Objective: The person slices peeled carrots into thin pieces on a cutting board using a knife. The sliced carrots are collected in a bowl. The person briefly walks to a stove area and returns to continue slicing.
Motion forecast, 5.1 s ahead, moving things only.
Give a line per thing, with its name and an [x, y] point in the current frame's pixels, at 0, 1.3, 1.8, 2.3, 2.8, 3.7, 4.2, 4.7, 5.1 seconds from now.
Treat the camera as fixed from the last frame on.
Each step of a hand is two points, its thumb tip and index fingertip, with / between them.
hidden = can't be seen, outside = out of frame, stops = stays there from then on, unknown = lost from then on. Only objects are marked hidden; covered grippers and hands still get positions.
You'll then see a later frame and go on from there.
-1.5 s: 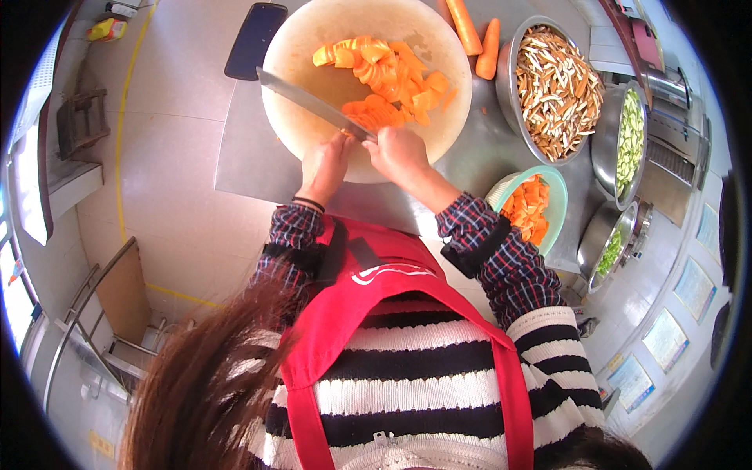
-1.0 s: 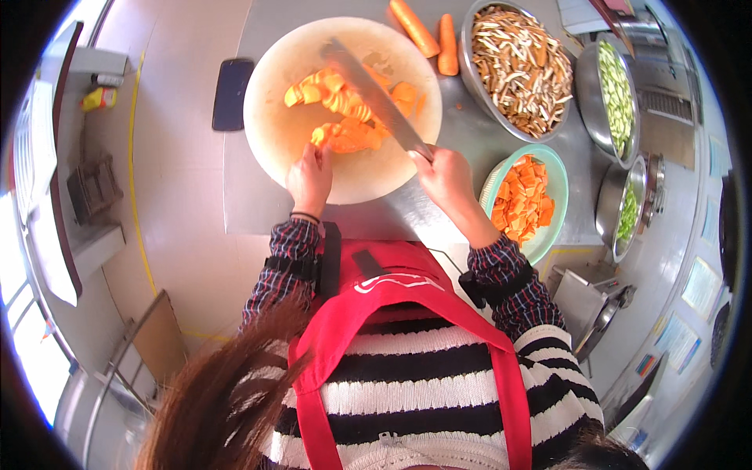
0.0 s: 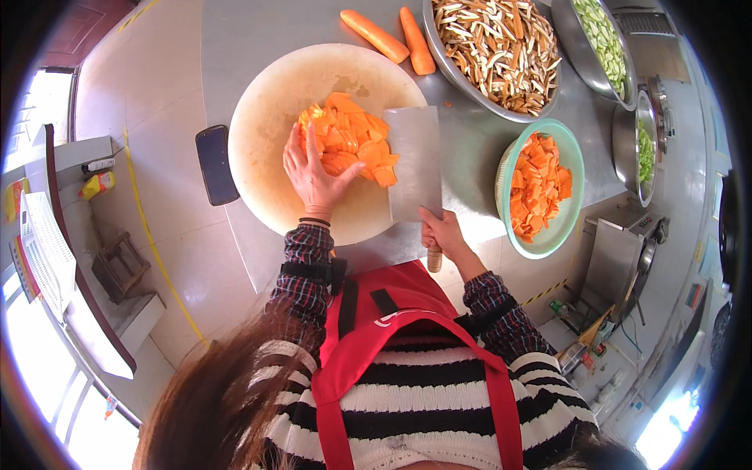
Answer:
steel cleaver with wooden handle: [415, 164] [518, 211] [577, 215] [575, 240] [521, 198] [409, 113] [393, 139] [352, 154] [512, 180]
large pile of carrot slices: [349, 140] [547, 190] [577, 215] hidden hidden hidden hidden hidden hidden
small bunch of carrot slices: hidden [326, 112] [326, 112] [326, 112] [326, 112] [327, 112] [335, 141] [334, 145] [511, 170]
left hand: [362, 161]/[310, 123] [540, 210]/[539, 175] [590, 225]/[592, 188] [498, 207]/[503, 197] [404, 205]/[409, 194] [320, 133]/[313, 123] [347, 147]/[322, 120] [360, 143]/[320, 123] [527, 186]/[522, 150]
right hand: [418, 209]/[428, 224] [505, 251]/[502, 249] [555, 255]/[549, 262] [553, 284]/[548, 293] [515, 260]/[514, 272] [447, 170]/[449, 168] [422, 193]/[429, 207] [368, 206]/[380, 218] [486, 244]/[484, 260]

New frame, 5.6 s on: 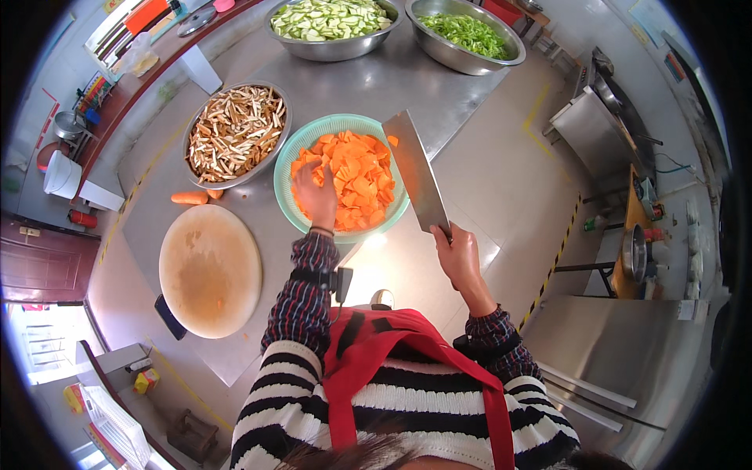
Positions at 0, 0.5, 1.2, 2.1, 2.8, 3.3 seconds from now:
steel cleaver with wooden handle: [416, 172] [384, 183] [218, 275] hidden hidden hidden
left hand: [333, 168]/[317, 163] [320, 187]/[303, 173] [199, 307]/[204, 304] [560, 182]/[553, 188] [626, 159]/[622, 156] [606, 123]/[605, 123]
right hand: [434, 228]/[437, 233] [410, 240]/[417, 245] [251, 287]/[249, 280] [683, 312]/[676, 283] [655, 173]/[657, 174] [660, 148]/[662, 147]

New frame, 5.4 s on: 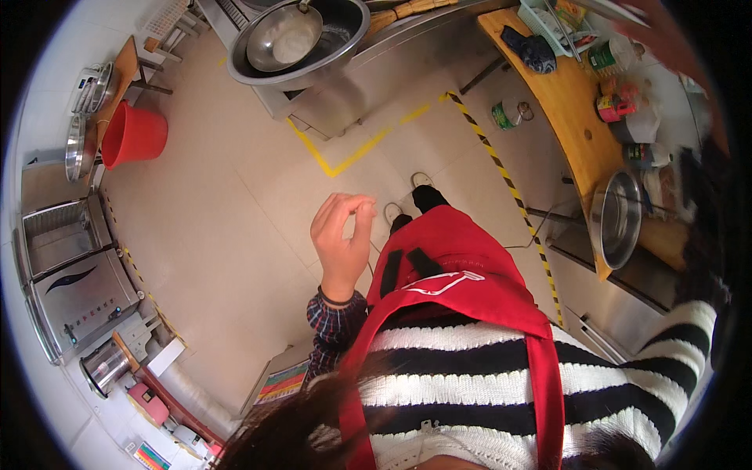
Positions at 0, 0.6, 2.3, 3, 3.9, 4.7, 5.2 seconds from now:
long-handled metal spatula: hidden [439, 16] outside outside outside outside outside
left hand: [366, 202]/[367, 204] [313, 235]/[316, 236] [349, 199]/[348, 201] [355, 173]/[354, 176] [341, 204]/[343, 206] [324, 248]/[328, 250] [340, 253]/[344, 254]

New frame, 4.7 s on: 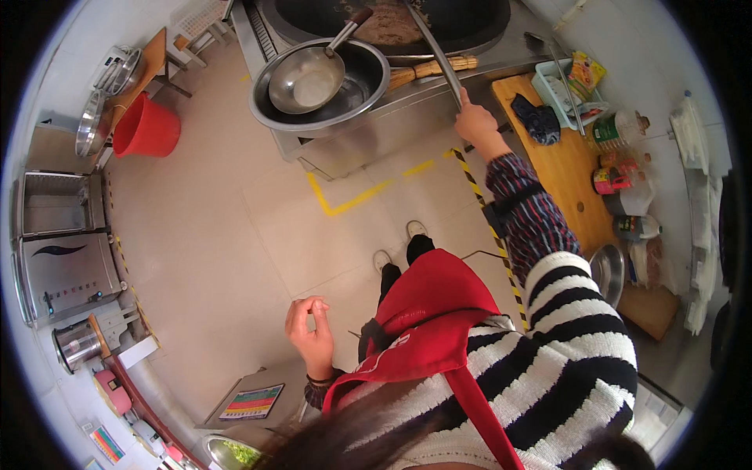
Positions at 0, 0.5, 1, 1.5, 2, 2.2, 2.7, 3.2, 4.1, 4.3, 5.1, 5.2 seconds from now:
long-handled metal spatula: [437, 51] [436, 57] [460, 67] hidden hidden hidden hidden hidden hidden hidden hidden hidden
left hand: [317, 300]/[320, 302] [331, 307]/[334, 308] [395, 334]/[394, 337] [406, 465]/[406, 467] outside outside outside outside outside outside outside outside
right hand: [465, 118]/[466, 87] [458, 129]/[465, 100] [518, 133]/[513, 106] [420, 258]/[398, 235] [410, 459]/[399, 459] [408, 469]/[399, 469] outside outside outside outside stops

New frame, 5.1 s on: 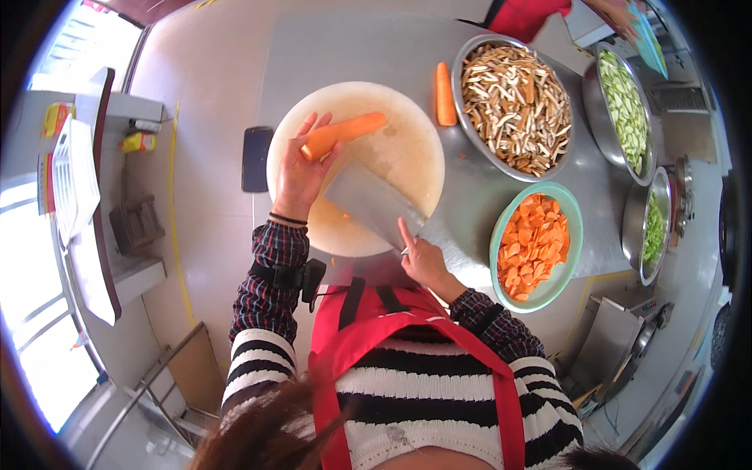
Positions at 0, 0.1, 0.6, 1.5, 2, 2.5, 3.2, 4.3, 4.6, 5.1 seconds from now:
steel cleaver with wooden handle: [374, 203] [378, 203] [407, 194] [376, 211] [405, 130] [357, 168] [356, 173] [356, 187] [343, 177] [342, 176]
peeled carrot: [343, 134] [325, 153] [328, 193] [314, 212] [313, 179] [350, 180] [352, 191] [345, 199] stops
left hand: [305, 134]/[316, 113] [287, 159]/[296, 134] [333, 218]/[317, 197] [330, 235]/[317, 208] [329, 206]/[318, 192] [360, 184]/[356, 193] [359, 192]/[356, 209] [355, 206]/[350, 218] stops
right hand: [405, 256]/[405, 218] [415, 255]/[413, 219] [437, 258]/[444, 235] [464, 237]/[445, 212] [455, 197]/[453, 182] [399, 210]/[400, 203] [405, 217]/[405, 211] [414, 241]/[413, 236] [400, 227]/[398, 223] [396, 223]/[395, 220]

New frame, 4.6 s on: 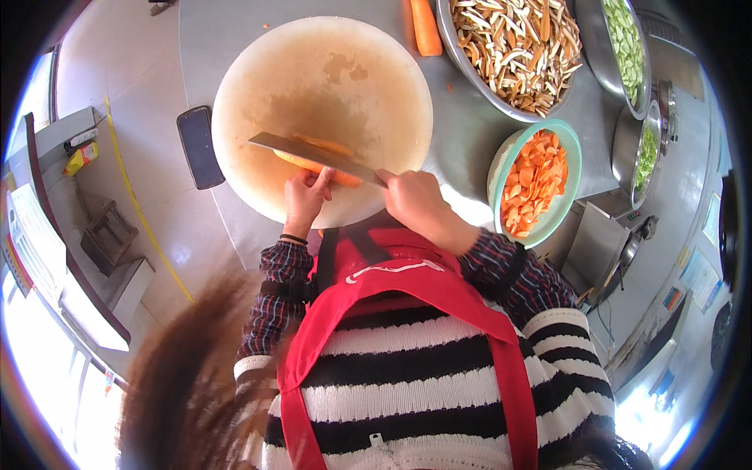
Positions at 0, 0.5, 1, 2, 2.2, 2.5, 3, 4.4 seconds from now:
steel cleaver with wooden handle: [311, 155] [310, 149] [334, 164] [294, 140] [319, 149] [341, 162] [300, 143] [314, 147]
left hand: [331, 168]/[327, 177] [332, 164]/[329, 176] [333, 164]/[330, 178] [334, 160]/[329, 179] [332, 160]/[329, 178] [332, 160]/[329, 177] [332, 159]/[329, 178] [326, 152]/[325, 176]
right hand: [389, 188]/[384, 182] [382, 181]/[379, 176] [406, 196]/[403, 194] [363, 170]/[371, 172] [383, 182]/[386, 179] [407, 196]/[406, 189] [371, 173]/[376, 172] [381, 178]/[384, 175]

